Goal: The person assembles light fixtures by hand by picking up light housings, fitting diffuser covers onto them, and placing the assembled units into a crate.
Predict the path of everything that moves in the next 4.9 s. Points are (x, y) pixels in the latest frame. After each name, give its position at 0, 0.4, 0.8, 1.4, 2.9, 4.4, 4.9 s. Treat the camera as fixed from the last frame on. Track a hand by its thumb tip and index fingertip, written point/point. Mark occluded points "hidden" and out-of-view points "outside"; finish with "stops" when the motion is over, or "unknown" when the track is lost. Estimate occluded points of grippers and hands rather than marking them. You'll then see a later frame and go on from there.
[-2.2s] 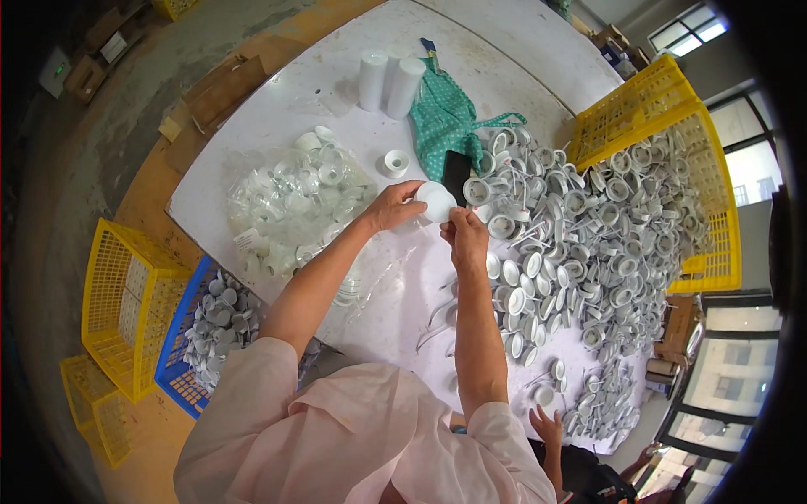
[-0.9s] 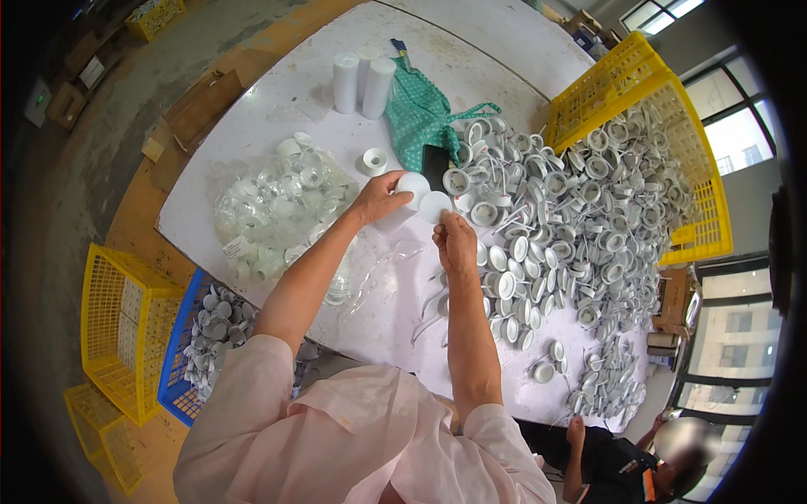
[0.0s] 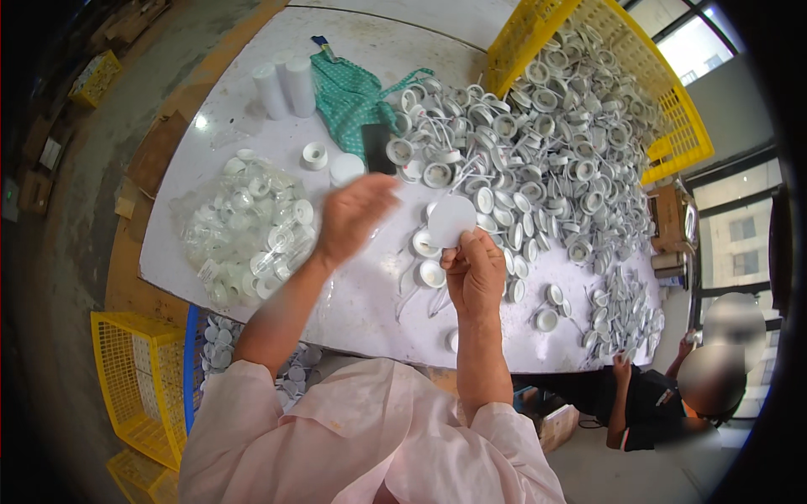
white diffuser disc: (451, 220) (505, 273) (538, 302) (537, 343) (572, 351) (482, 370) (240, 405)
white round light housing with wire: (546, 320) (546, 320) (546, 320) (546, 320) (548, 336) (486, 375) (243, 408)
left hand: (388, 201)/(394, 186) (499, 271)/(499, 277) (538, 304)/(526, 308) (530, 345)/(533, 341) (542, 353)/(541, 319) (481, 376)/(481, 354) (246, 410)/(226, 403)
right hand: (466, 233)/(456, 234) (520, 281)/(512, 279) (539, 313)/(541, 308) (541, 344)/(547, 346) (576, 351)/(575, 354) (488, 368)/(494, 363) (507, 323)/(508, 322)

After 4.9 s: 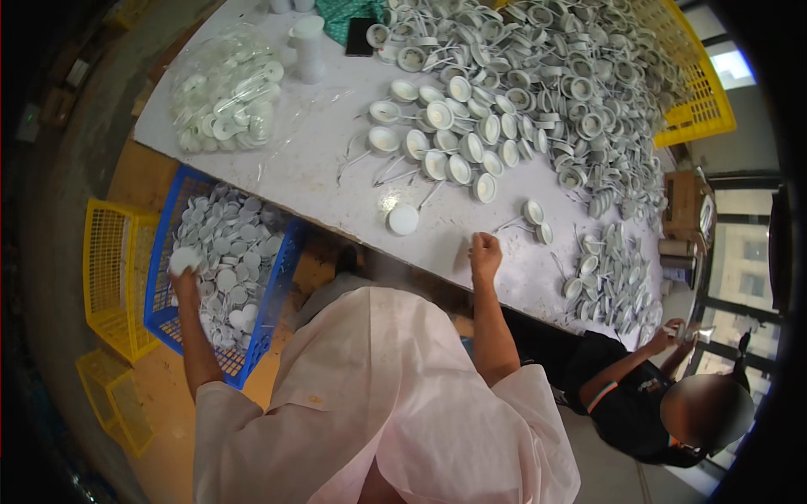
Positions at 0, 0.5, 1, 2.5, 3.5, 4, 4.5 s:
white round light housing with wire: (545, 233) (548, 236) (487, 243) (345, 214) (343, 221) (339, 218) (323, 224)
white diffuser disc: hidden hidden hidden (426, 223) (402, 213) (398, 213) (359, 211)
left hand: (187, 267)/(172, 259) (252, 266)/(249, 257) (434, 264)/(438, 225) (357, 242)/(344, 197) (360, 248)/(340, 197) (357, 246)/(339, 193) (351, 244)/(329, 195)
right hand: (476, 235)/(479, 237) (535, 232)/(563, 241) (468, 249)/(508, 235) (433, 227)/(435, 229) (406, 212)/(408, 212) (400, 212)/(403, 212) (367, 210)/(365, 207)

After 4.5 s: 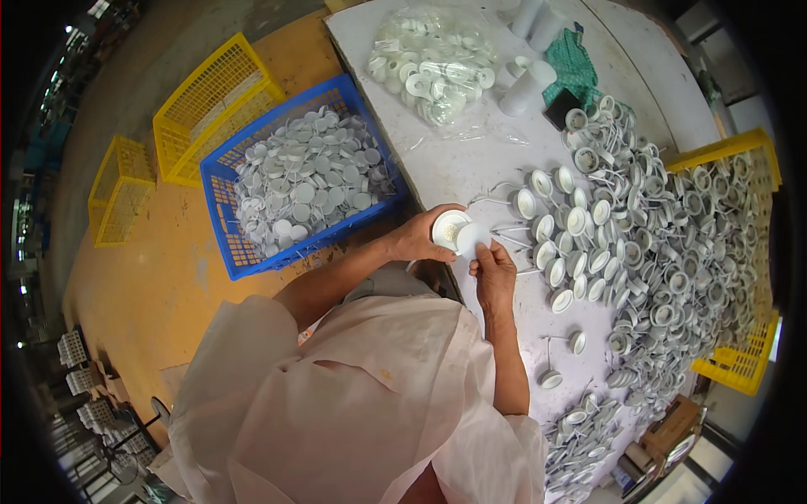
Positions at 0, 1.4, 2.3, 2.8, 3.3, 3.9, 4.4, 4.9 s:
white round light housing with wire: (451, 231) (450, 235) (405, 222) hidden hidden hidden hidden hidden
white diffuser disc: (473, 241) (450, 234) (405, 222) hidden hidden hidden hidden hidden
white round light housing with wire: hidden hidden hidden hidden (555, 392) (563, 399) (510, 301) (416, 224)
left hand: (453, 262)/(463, 210) (446, 246)/(458, 219) (406, 211)/(415, 208) (304, 194)/(304, 185) (313, 193)/(317, 189) (456, 272)/(461, 267) (496, 326)/(518, 294) (420, 252)/(426, 228)
right hand: (480, 245)/(479, 241) (458, 240)/(470, 244) (417, 222)/(426, 230) (488, 293)/(487, 296) (541, 379)/(550, 389) (550, 392)/(570, 411) (489, 316)/(534, 300) (496, 288)/(511, 291)

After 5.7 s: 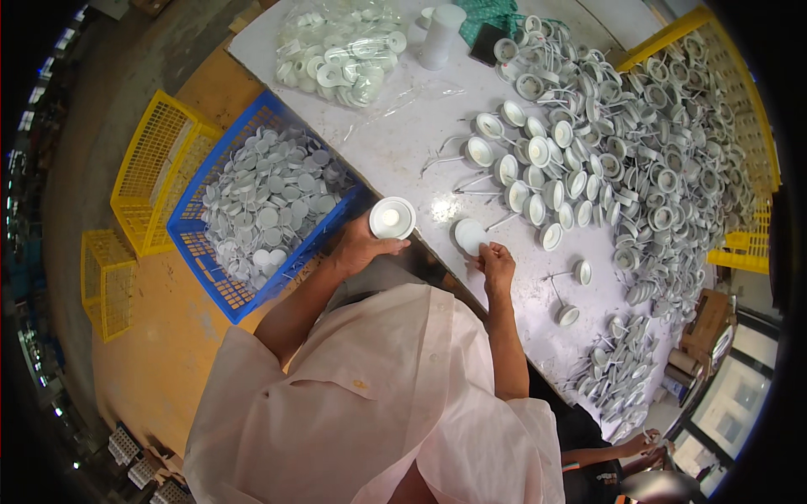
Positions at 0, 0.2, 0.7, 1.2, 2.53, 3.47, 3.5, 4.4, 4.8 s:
white round light housing with wire: (392, 219) (392, 218) (404, 217) (425, 220) (432, 230) hidden hidden hidden hidden
white diffuser disc: (473, 236) (481, 245) (485, 237) (466, 243) (432, 229) hidden hidden hidden hidden
clear plastic wrapper: (403, 103) (403, 103) (403, 103) (403, 103) (403, 103) (403, 103) (403, 103) (310, 165) (330, 112)
left hand: (400, 244)/(400, 216) (400, 242)/(400, 214) (409, 243)/(412, 213) (432, 245)/(433, 218) (437, 239)/(439, 225) (272, 193)/(267, 188) (283, 194)/(280, 189) (306, 174)/(299, 171) (320, 20)/(355, 61)
right hand: (483, 244)/(486, 247) (489, 249)/(490, 250) (490, 248)/(492, 241) (474, 236)/(473, 235) (442, 228)/(455, 237) (475, 266)/(476, 269) (473, 266)/(474, 269) (412, 210)/(437, 162) (293, 173)/(292, 139)

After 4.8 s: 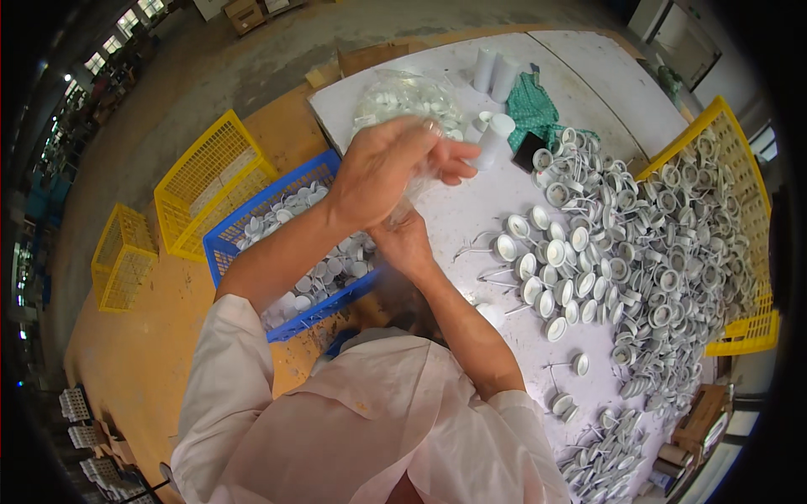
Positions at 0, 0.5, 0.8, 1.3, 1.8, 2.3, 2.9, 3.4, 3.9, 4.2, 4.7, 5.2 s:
clear plastic wrapper: (410, 192) (447, 154) (460, 121) (452, 5) (450, 62) (474, 85) hidden hidden hidden hidden hidden hidden
white round light housing with wire: (570, 413) (570, 413) (570, 413) (570, 413) (570, 413) (558, 422) (579, 440) (463, 329) (437, 292) (445, 286) (483, 301) (480, 299)
white diffuser disc: hidden hidden hidden hidden hidden hidden hidden (496, 317) (486, 319) (513, 322) (496, 313) (482, 297)
left hand: (431, 133)/(444, 164) (424, 186)/(423, 124) (455, 139)/(454, 141) (458, 7)/(455, 9) (448, 74)/(441, 70) (447, 97)/(452, 91) (467, 343)/(481, 330) (452, 357)/(477, 314) (430, 315)/(442, 276) (439, 309)/(450, 271) (472, 322)/(490, 282) (480, 304)/(489, 283)
right hand: (361, 229)/(365, 202) (445, 151)/(443, 147) (462, 110)/(465, 105) (515, 262)/(520, 260) (521, 359)/(524, 360) (556, 422)/(556, 442) (568, 426)/(583, 447) (448, 352)/(484, 322) (495, 319)/(498, 325) (516, 327)/(512, 331) (502, 321)/(500, 318) (487, 306)/(490, 304)

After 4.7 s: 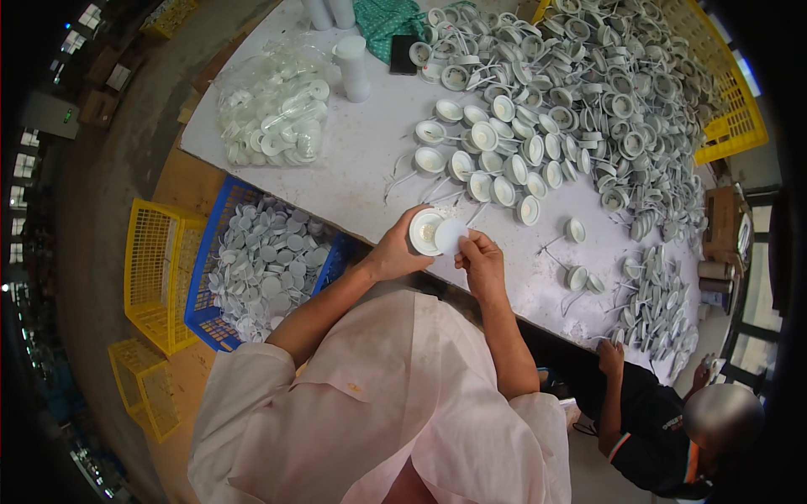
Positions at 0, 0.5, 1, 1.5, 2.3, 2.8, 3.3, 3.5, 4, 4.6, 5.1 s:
white round light housing with wire: (430, 232) (426, 231) (420, 232) (293, 231) hidden hidden hidden hidden hidden hidden hidden
white diffuser disc: (450, 236) (425, 230) (420, 231) (293, 230) hidden hidden hidden hidden hidden hidden hidden
white round light housing with wire: (576, 278) (576, 278) (576, 278) (577, 279) (563, 243) (386, 216) (380, 224) (386, 225) (387, 226) (415, 224) (415, 226)
white diffuser disc: hidden hidden hidden (447, 238) (447, 238) (447, 238) (455, 238) (450, 239) (464, 242) (437, 232) (414, 225)
left hand: (432, 257)/(427, 208) (428, 237)/(427, 210) (418, 234)/(420, 213) (284, 227)/(290, 222) (347, 246)/(349, 231) (400, 238)/(391, 200) (392, 243)/(380, 208) (397, 244)/(386, 209) (396, 244)/(386, 209) (419, 251)/(420, 209) (417, 230)/(420, 208)
right hand: (463, 239)/(459, 237) (438, 233)/(441, 228) (429, 235)/(441, 238) (567, 280)/(580, 282) (541, 277)/(539, 279) (434, 253)/(442, 250) (458, 241)/(466, 245) (459, 242)/(465, 242) (471, 247)/(472, 250) (459, 236)/(459, 227) (431, 253)/(419, 232)

